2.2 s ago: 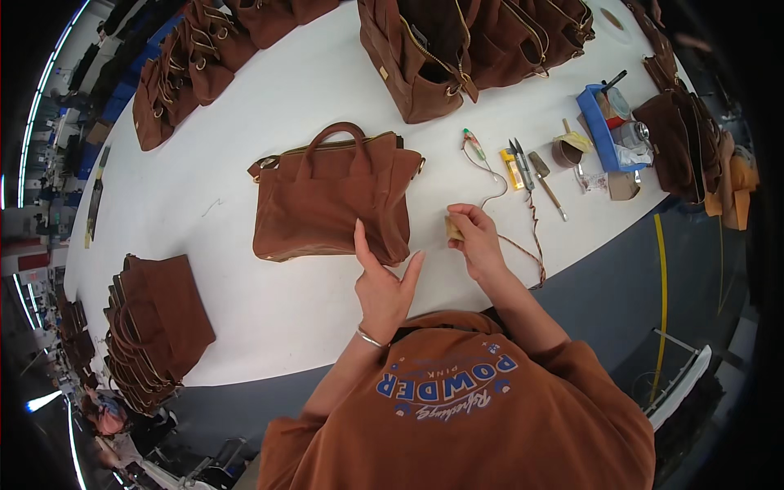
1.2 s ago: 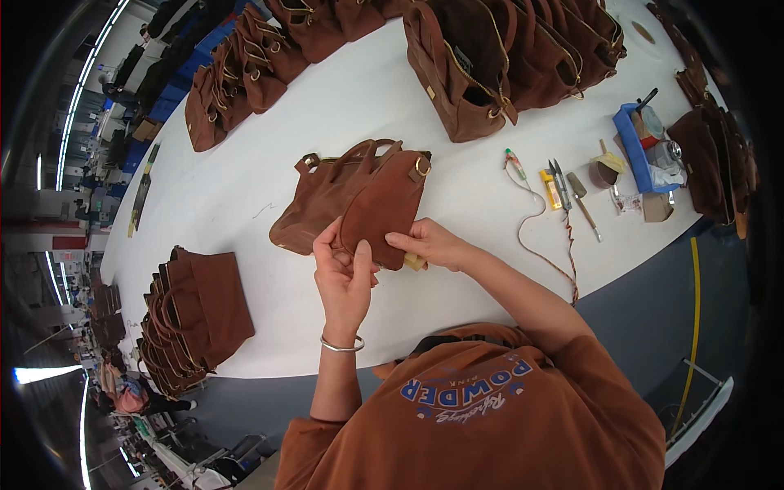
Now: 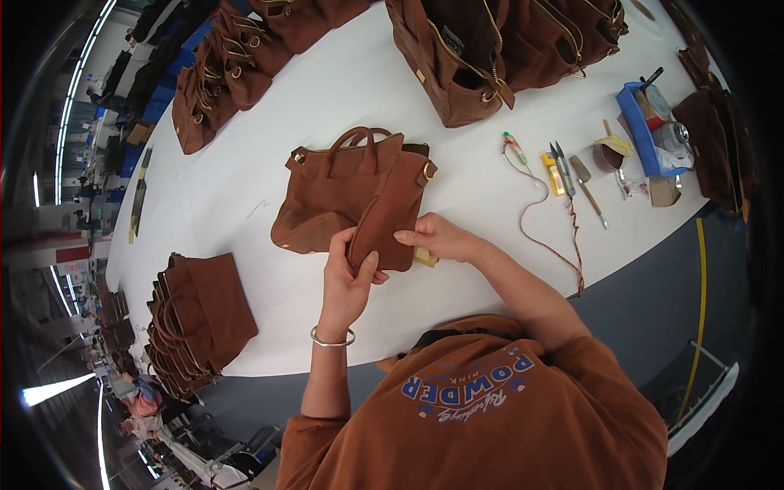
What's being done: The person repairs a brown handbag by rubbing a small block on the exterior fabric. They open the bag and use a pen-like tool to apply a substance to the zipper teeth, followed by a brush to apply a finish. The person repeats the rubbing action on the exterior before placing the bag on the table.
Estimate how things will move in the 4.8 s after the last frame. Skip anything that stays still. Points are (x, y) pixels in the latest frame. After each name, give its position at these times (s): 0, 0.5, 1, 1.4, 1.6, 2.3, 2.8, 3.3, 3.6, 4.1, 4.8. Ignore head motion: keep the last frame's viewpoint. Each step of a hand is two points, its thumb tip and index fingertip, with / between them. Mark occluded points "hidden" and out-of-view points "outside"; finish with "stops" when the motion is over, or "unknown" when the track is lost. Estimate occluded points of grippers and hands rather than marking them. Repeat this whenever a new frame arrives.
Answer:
brown handbag: (353, 202) (365, 197) (381, 191) (380, 191) (378, 192) (380, 192) (382, 193) (382, 194) (384, 192) (338, 184) (279, 199)
small tan rubbing block: (424, 256) (444, 244) (488, 230) (450, 243) (446, 246) (457, 225) (458, 214) (455, 219) (454, 229) (445, 231) (472, 235)
left hand: (376, 252)/(365, 232) (397, 240)/(382, 214) (416, 221)/(396, 197) (421, 223)/(399, 199) (421, 223)/(402, 197) (426, 226)/(407, 200) (422, 226)/(401, 199) (420, 232)/(400, 204) (423, 227)/(403, 199) (295, 216)/(285, 187) (237, 257)/(238, 260)
right hand: (396, 236)/(409, 252) (414, 224)/(428, 241) (478, 209)/(467, 213) (445, 237)/(440, 221) (443, 236)/(439, 225) (444, 217)/(448, 210) (457, 199)/(463, 193) (453, 203)/(459, 198) (440, 223)/(446, 216) (444, 208)/(436, 212) (469, 230)/(476, 230)

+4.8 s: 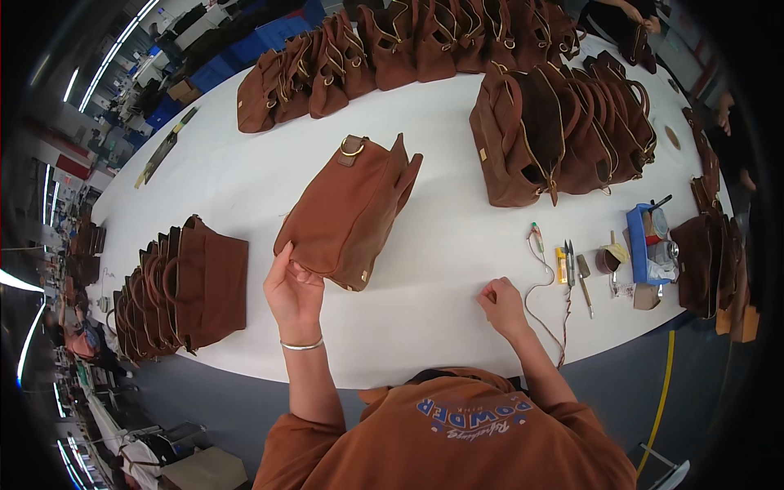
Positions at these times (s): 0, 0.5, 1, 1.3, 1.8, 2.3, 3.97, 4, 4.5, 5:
brown handbag: (349, 211) (345, 232) (346, 265) (340, 276) (363, 263) (362, 265) (344, 272) (344, 272) (357, 269) (360, 270)
left hand: (285, 246)/(289, 248) (287, 260)/(290, 232) (284, 273)/(277, 249) (302, 275)/(294, 246) (330, 259)/(323, 230) (329, 261)/(318, 229) (264, 307)/(275, 289) (259, 299)/(270, 282) (320, 326)/(319, 282) (324, 273)/(331, 273)
right hand: (481, 293)/(485, 295) (461, 242)/(462, 210) (432, 256)/(436, 247) (417, 300)/(403, 270) (363, 343)/(362, 277) (376, 334)/(366, 313) (406, 287)/(416, 280) (407, 295)/(416, 288) (380, 320)/(399, 334) (386, 318)/(370, 289)

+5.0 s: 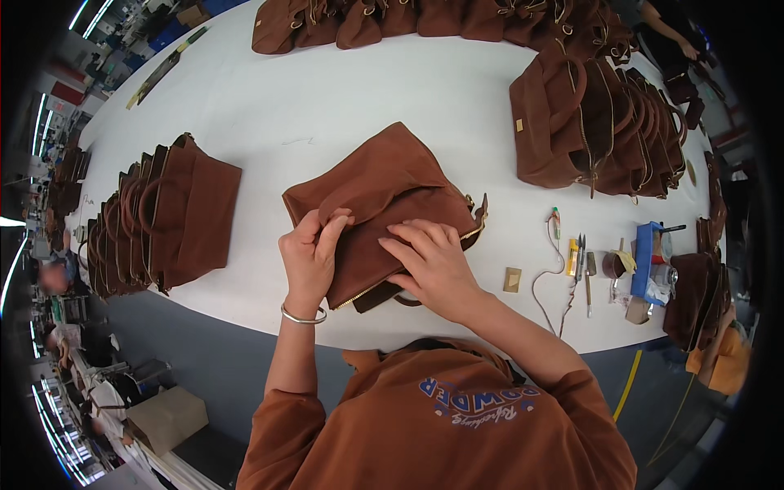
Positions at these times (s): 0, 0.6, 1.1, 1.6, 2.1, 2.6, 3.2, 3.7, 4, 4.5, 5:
brown handbag: (380, 218) (399, 246) (403, 254) (413, 249) (420, 244) (413, 243) (402, 248) (398, 252) (390, 259) (403, 263) (404, 263)
left hand: (337, 215)/(344, 216) (315, 168)/(336, 198) (334, 170)/(353, 202) (365, 154)/(382, 184) (398, 261)/(406, 269) (385, 226)/(397, 225) (384, 222)/(390, 241) (317, 268)/(327, 291) (256, 335)/(248, 328) (367, 223)/(333, 183) (369, 224)/(345, 184)
right hand: (398, 277)/(388, 242) (406, 311)/(398, 285) (423, 199)/(430, 192) (458, 195)/(469, 221) (473, 187)/(461, 207) (468, 202)/(465, 228) (459, 214)/(448, 233) (456, 222)/(448, 240) (451, 228)/(445, 248) (452, 236)/(447, 255) (452, 237)/(443, 251)

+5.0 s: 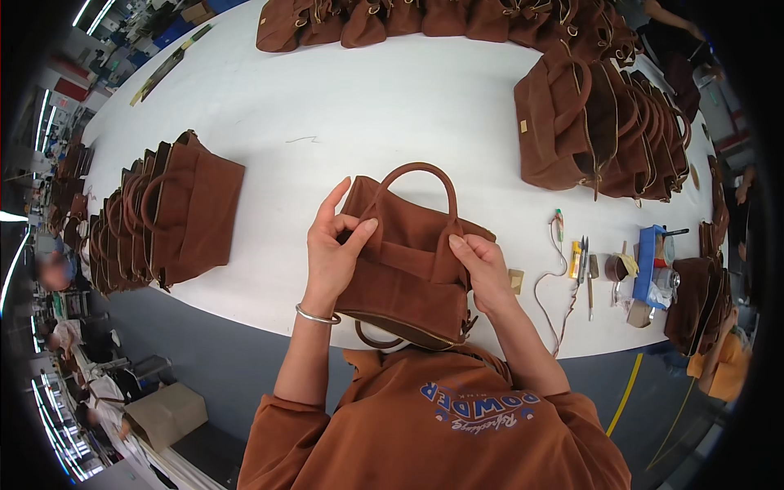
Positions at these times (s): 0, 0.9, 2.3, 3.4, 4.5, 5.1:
brown handbag: (407, 263) (411, 261) (410, 262) (408, 263) (405, 240) (401, 232)
left hand: (372, 223)/(348, 183) (441, 222)/(434, 180) (453, 222)/(454, 187) (452, 220)/(454, 187) (439, 160)/(436, 137) (417, 287)/(440, 293)
right hand: (455, 237)/(446, 251) (445, 244)/(450, 266) (456, 242)/(461, 244) (475, 252)/(478, 246) (468, 299)/(475, 279) (473, 271)/(472, 267)

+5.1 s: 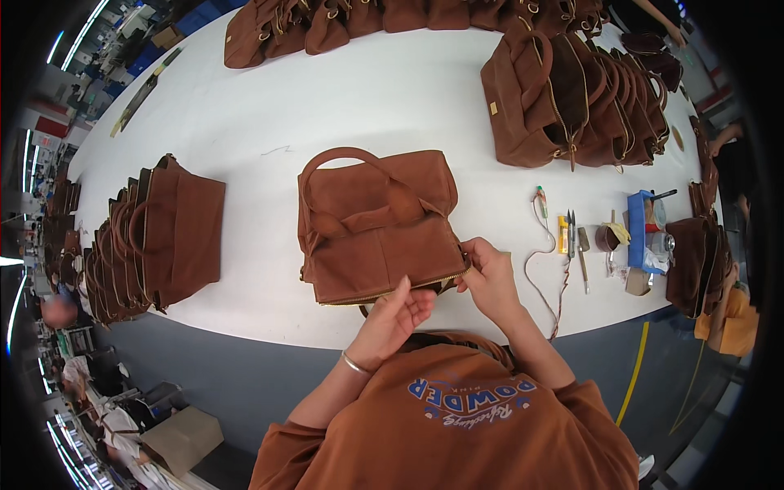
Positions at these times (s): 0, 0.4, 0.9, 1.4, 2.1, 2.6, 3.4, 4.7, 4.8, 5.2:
brown handbag: (380, 228) (381, 223) (382, 225) (385, 224) (386, 225) (386, 221) (366, 200) (380, 186) (387, 183) (403, 177)
left hand: (402, 281)/(425, 283) (416, 257)/(408, 228) (420, 262)/(409, 229) (417, 259)/(411, 230) (416, 262)/(411, 231) (406, 257)/(400, 223) (320, 218)/(324, 182) (455, 164)/(451, 197) (451, 145)/(454, 193) (472, 167)/(468, 187)
right hand: (456, 258)/(455, 254) (485, 266)/(479, 238) (441, 273)/(446, 231) (446, 257)/(449, 236) (448, 244)/(463, 218) (500, 246)/(495, 244) (494, 218)/(485, 221) (500, 141)/(488, 152) (505, 140)/(491, 150) (518, 146)/(505, 152)

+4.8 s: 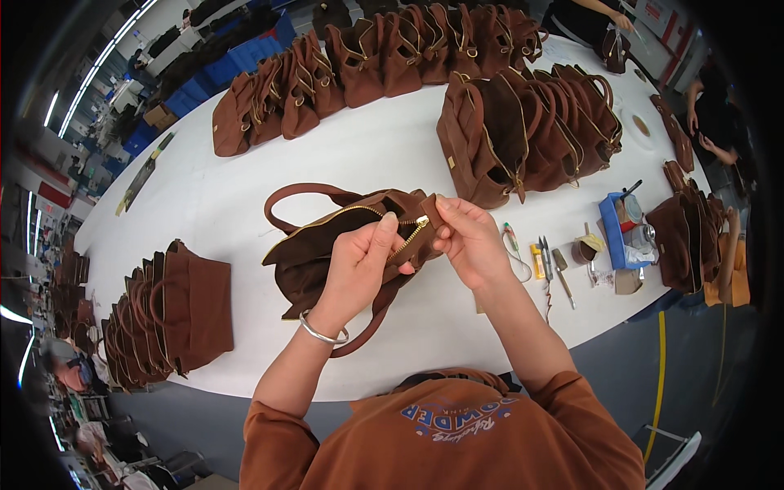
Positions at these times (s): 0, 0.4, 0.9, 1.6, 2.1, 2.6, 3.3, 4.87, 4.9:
brown handbag: (352, 255) (366, 247) (387, 240) (385, 249) stops
left hand: (392, 217)/(407, 253) (418, 228)/(422, 245) (419, 212)/(416, 238) (447, 228)/(444, 205) (409, 212)/(424, 206) (402, 213)/(421, 208) (435, 211)/(430, 217) (436, 218)/(439, 224) (438, 219)/(440, 225)
right hand: (442, 199)/(434, 209) (459, 198)/(451, 206) (492, 203)/(484, 209) (478, 218)/(464, 221) (476, 216)/(460, 225) (488, 225)/(472, 231) (446, 224)/(437, 225) (451, 223)/(454, 227) (454, 224)/(457, 228)

